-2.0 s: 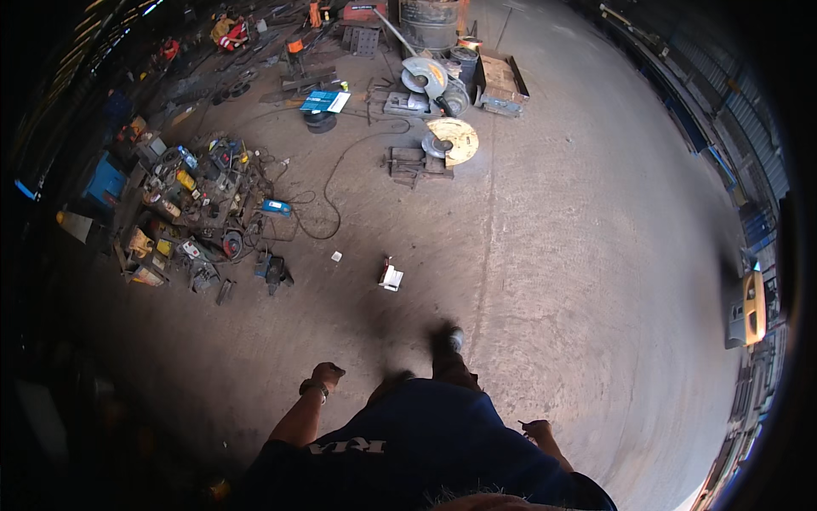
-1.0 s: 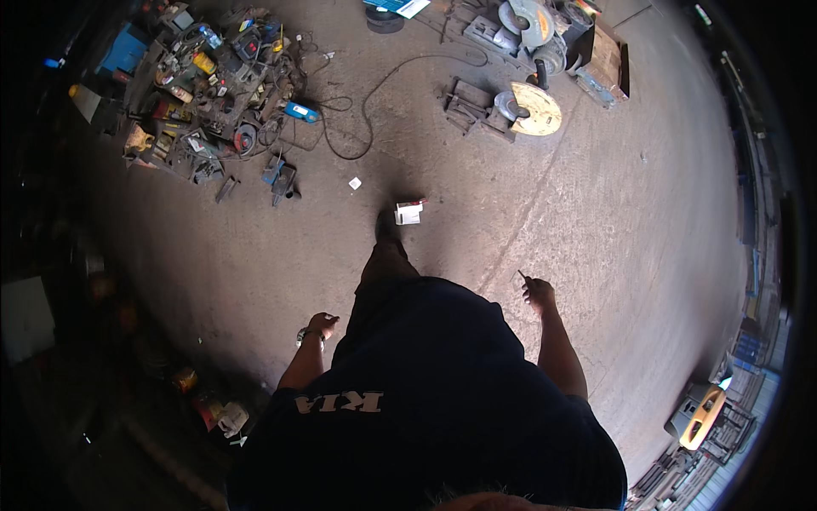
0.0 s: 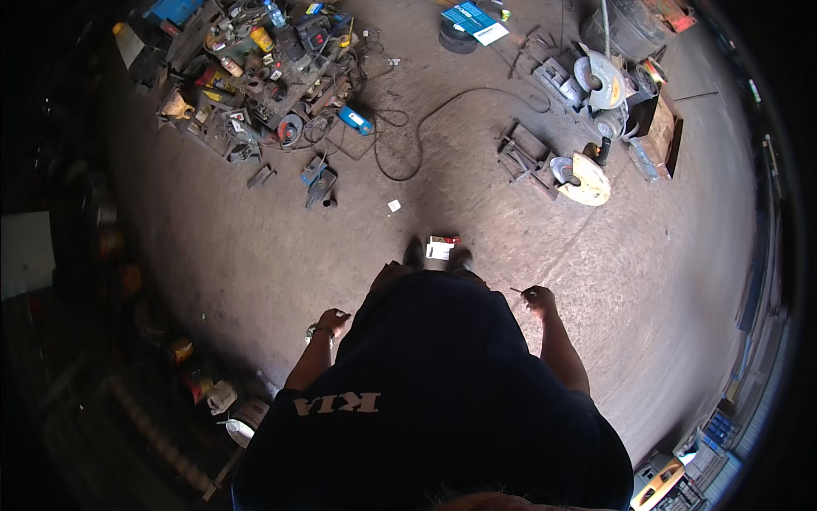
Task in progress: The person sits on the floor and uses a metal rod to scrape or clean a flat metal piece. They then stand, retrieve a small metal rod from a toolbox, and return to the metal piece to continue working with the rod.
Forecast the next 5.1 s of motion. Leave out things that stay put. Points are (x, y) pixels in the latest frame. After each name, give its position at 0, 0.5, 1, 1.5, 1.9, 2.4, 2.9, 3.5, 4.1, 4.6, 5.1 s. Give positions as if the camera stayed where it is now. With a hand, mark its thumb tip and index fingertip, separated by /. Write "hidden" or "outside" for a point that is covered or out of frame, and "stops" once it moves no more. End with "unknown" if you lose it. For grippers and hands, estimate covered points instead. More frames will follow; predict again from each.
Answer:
thin dark metal rod: (518, 290) (512, 279) (511, 305) (513, 285) (511, 292) (506, 292) (510, 291) (511, 293) (458, 224) (461, 225) (525, 241)
small silver metal bit: (342, 316) (336, 260) (338, 279) (342, 277) (342, 277) (338, 271) (341, 275) (344, 264) hidden hidden (350, 255)
left hand: (351, 313)/(343, 313) (346, 259)/(341, 260) (351, 282)/(344, 279) (347, 277)/(341, 274) (348, 278)/(342, 277) (345, 272)/(340, 271) (344, 275)/(339, 274) (347, 264)/(345, 267) (436, 220)/(441, 214) (445, 230)/(447, 229) (354, 248)/(356, 251)
right hand: (521, 294)/(522, 294) (518, 283)/(516, 287) (516, 308)/(516, 310) (516, 288)/(515, 291) (516, 296)/(515, 296) (512, 296)/(512, 297) (511, 294)/(511, 292) (512, 291)/(512, 292) (476, 228)/(471, 220) (468, 228)/(466, 219) (523, 245)/(519, 236)

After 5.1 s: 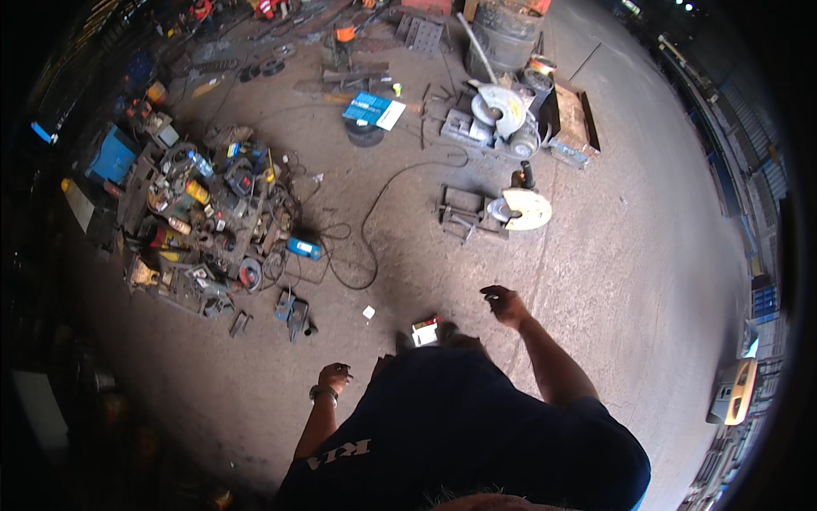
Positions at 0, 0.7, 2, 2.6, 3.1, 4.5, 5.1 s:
thin dark metal rod: (490, 296) (516, 287) hidden hidden hidden hidden hidden
small silver metal bit: (346, 374) (336, 317) (308, 143) hidden hidden hidden (361, 78)
left hand: (347, 367)/(350, 369) (346, 313)/(340, 319) (314, 143)/(311, 149) (328, 93)/(324, 100) (319, 67)/(317, 74) (332, 55)/(329, 61) (361, 78)/(361, 79)
right hand: (490, 301)/(483, 295) (513, 289)/(511, 286) (441, 127)/(444, 132) (412, 64)/(417, 69) (393, 57)/(401, 60) (377, 60)/(382, 64) (361, 136)/(359, 140)

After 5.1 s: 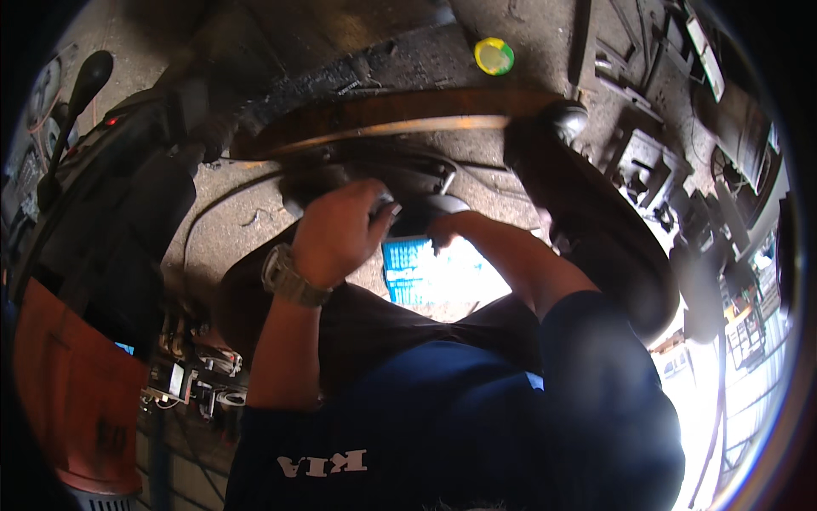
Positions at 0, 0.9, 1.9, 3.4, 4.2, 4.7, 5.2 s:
thin dark metal rod: hidden hidden (442, 191) (336, 20) (344, 19) stops
small silver metal bit: (384, 201) hidden (397, 175) hidden hidden hidden hidden
left hand: (390, 212)/(383, 196) (423, 184)/(408, 171) (396, 191)/(347, 136) (373, 220)/(354, 181) (379, 209)/(360, 169) stops
right hand: (436, 252)/(431, 247) (472, 55)/(429, 47) (437, 210)/(425, 177) (270, 12)/outside (272, 8)/outside (270, 9)/outside (267, 13)/(267, 2)

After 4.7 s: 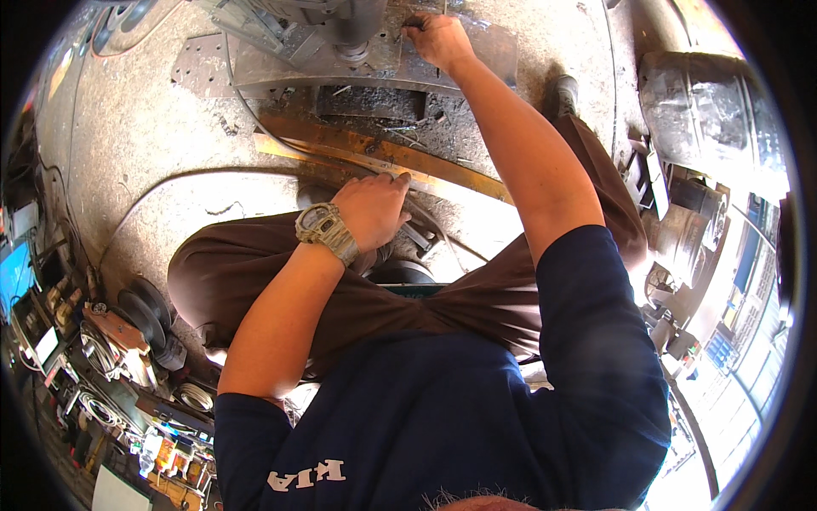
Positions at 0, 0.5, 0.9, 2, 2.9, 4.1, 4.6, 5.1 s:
thin dark metal rod: (438, 72) (439, 72) (440, 74) (438, 70) (437, 69) (454, 183) (457, 189) (449, 205)
small silver metal bit: hidden hidden hidden hidden hidden (427, 187) (430, 202) (430, 216)
left hand: (405, 216)/(403, 175) (405, 215)/(403, 175) (406, 216)/(403, 176) (407, 216)/(403, 175) (408, 216)/(405, 174) (438, 197)/(431, 185) (442, 221)/(430, 206) (435, 233)/(417, 225)
right hand: (404, 29)/(408, 24) (402, 29)/(403, 24) (404, 29)/(406, 26) (398, 34)/(400, 28) (406, 37)/(408, 36) (454, 194)/(455, 182) (459, 195)/(457, 180) (464, 206)/(446, 201)

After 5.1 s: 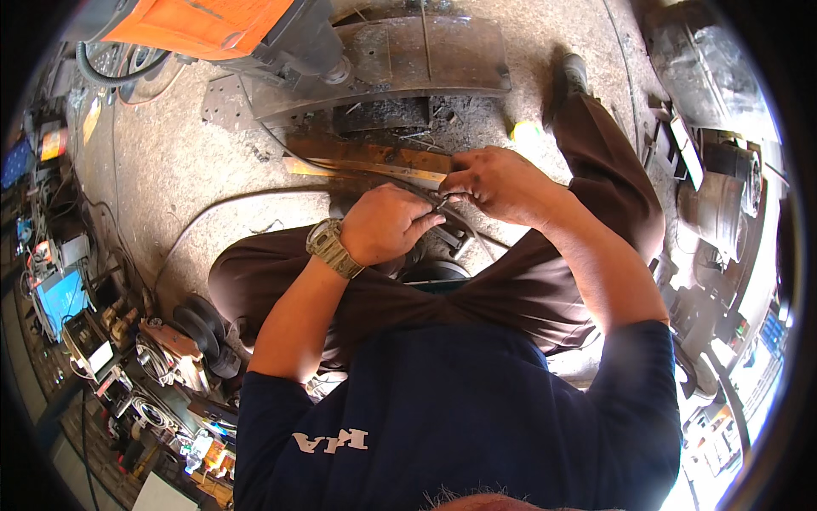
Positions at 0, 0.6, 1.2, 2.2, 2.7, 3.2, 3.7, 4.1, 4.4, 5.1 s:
thin dark metal rod: (449, 197) (444, 190) (442, 178) (443, 189) stops
small silver metal bit: (433, 210) (431, 193) (418, 178) (423, 187) (419, 180) stops
left hand: (438, 225)/(423, 219) (430, 201)/(432, 210) (420, 182)/(421, 172) (427, 186)/(426, 183) (425, 183)/(419, 176) (428, 191)/(425, 183) (428, 190)/(426, 183) (427, 188)/(423, 181) (430, 193)/(426, 184) (426, 188)/(423, 179)
right hand: (464, 196)/(446, 194) (454, 194)/(442, 187) (451, 188)/(446, 168) (445, 200)/(442, 184) (445, 201)/(450, 183) (444, 201)/(445, 186) (448, 196)/(443, 186) (449, 193)/(443, 179) stops

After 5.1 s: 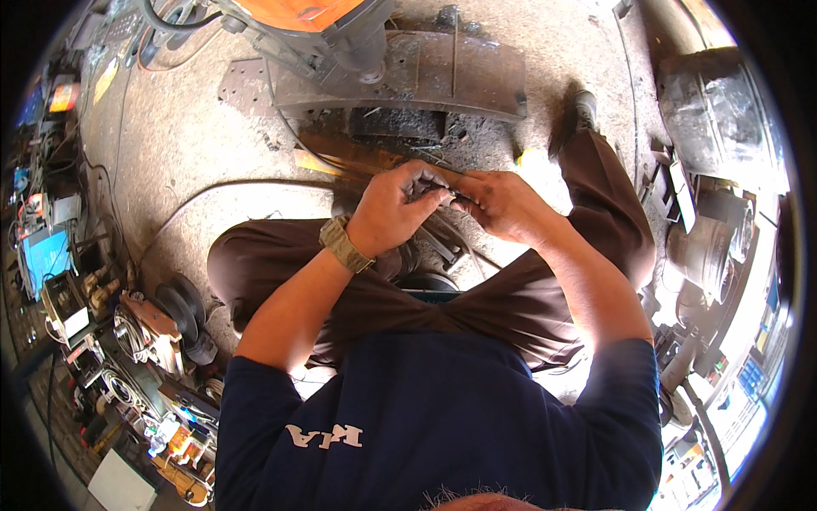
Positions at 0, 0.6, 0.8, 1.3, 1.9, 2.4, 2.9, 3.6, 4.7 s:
thin dark metal rod: (456, 195) (442, 192) (442, 190) (440, 188) (443, 187) (444, 188) (444, 188) (450, 176) (455, 163)
small silver metal bit: (438, 188) (418, 172) (418, 172) (418, 167) (419, 165) (420, 169) (419, 170) (417, 166) (428, 164)
left hand: (440, 196)/(438, 188) (428, 178)/(425, 173) (428, 176)/(425, 172) (426, 173)/(425, 166) (425, 174)/(424, 166) (427, 174)/(427, 167) (426, 177)/(427, 171) (423, 171)/(427, 167) (422, 169)/(427, 163)
right hand: (458, 206)/(454, 191) (446, 209)/(450, 197) (448, 208)/(448, 193) (447, 201)/(445, 186) (449, 206)/(447, 185) (449, 207)/(448, 187) (450, 210)/(452, 189) (462, 186)/(468, 175) (467, 171)/(469, 159)

